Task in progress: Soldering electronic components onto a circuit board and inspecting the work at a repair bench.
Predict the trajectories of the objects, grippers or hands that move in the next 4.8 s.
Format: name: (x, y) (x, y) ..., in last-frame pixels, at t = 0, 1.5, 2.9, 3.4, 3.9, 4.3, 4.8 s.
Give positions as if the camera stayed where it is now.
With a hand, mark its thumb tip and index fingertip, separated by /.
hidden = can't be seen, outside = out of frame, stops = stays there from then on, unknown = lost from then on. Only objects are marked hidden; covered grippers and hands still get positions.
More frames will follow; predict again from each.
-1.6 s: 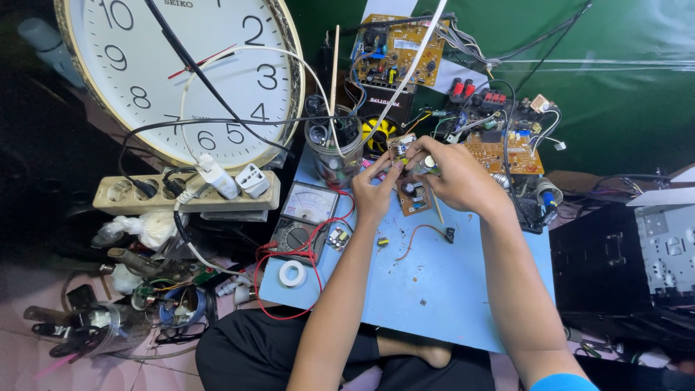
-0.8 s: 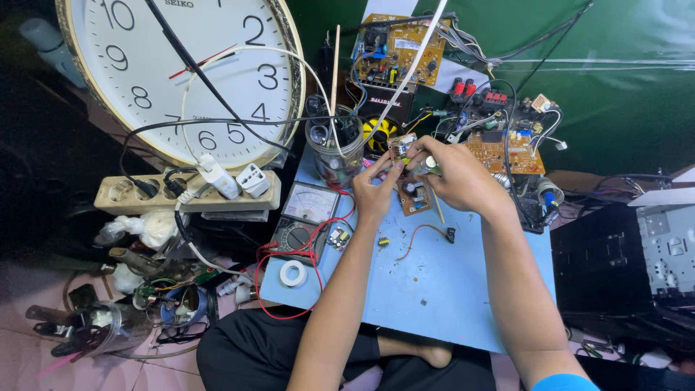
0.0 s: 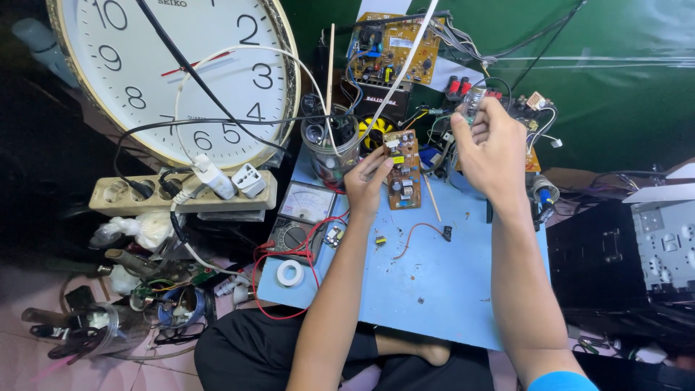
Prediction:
small brown circuit board with green underside: (403, 169) (402, 176) (389, 182) stops
clear-handled tester screwdriver: (467, 111) (429, 143) (446, 122) (444, 114) stops
left hand: (393, 160)/(383, 146) (399, 161)/(389, 145) (380, 165)/(390, 161) stops
right hand: (459, 117)/(462, 116) (411, 144)/(426, 161) (449, 107)/(435, 114) (422, 124)/(431, 103) (422, 124)/(430, 107) (422, 125)/(429, 110) (419, 123)/(424, 106)

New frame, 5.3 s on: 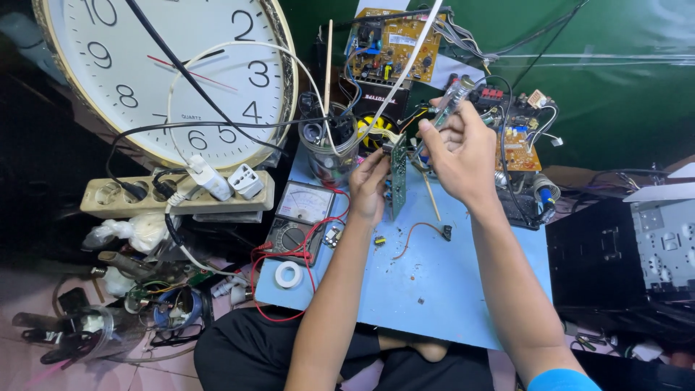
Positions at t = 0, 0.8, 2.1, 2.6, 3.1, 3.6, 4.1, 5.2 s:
small brown circuit board with green underside: (397, 177) (407, 173) (412, 182) (411, 179) (408, 183) stops
clear-handled tester screwdriver: (447, 105) (423, 140) (436, 123) (416, 143) (413, 161) (418, 166) (415, 165) (416, 150)
left hand: (387, 160)/(387, 149) (402, 159)/(386, 148) (404, 161)/(390, 156) (405, 158)/(388, 155) (402, 166)/(389, 157) stops
right hand: (427, 123)/(435, 105) (418, 160)/(422, 159) (419, 137)/(425, 131) (408, 157)/(414, 152) (405, 175)/(404, 172) (409, 182)/(405, 170) (412, 177)/(409, 170) (414, 166)/(416, 148)

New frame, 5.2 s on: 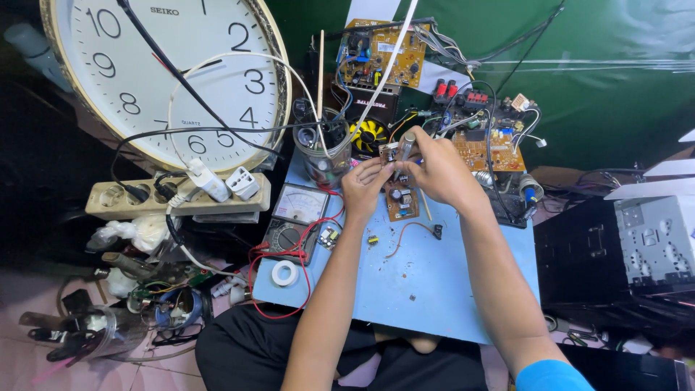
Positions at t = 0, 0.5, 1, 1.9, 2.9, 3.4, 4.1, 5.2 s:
right hand: (402, 165)/(404, 148) (400, 170)/(400, 154) (396, 171)/(396, 152) (398, 172)/(397, 151) (398, 171)/(400, 162) (397, 176)/(398, 168) (403, 180)/(400, 158) (406, 178)/(400, 161)

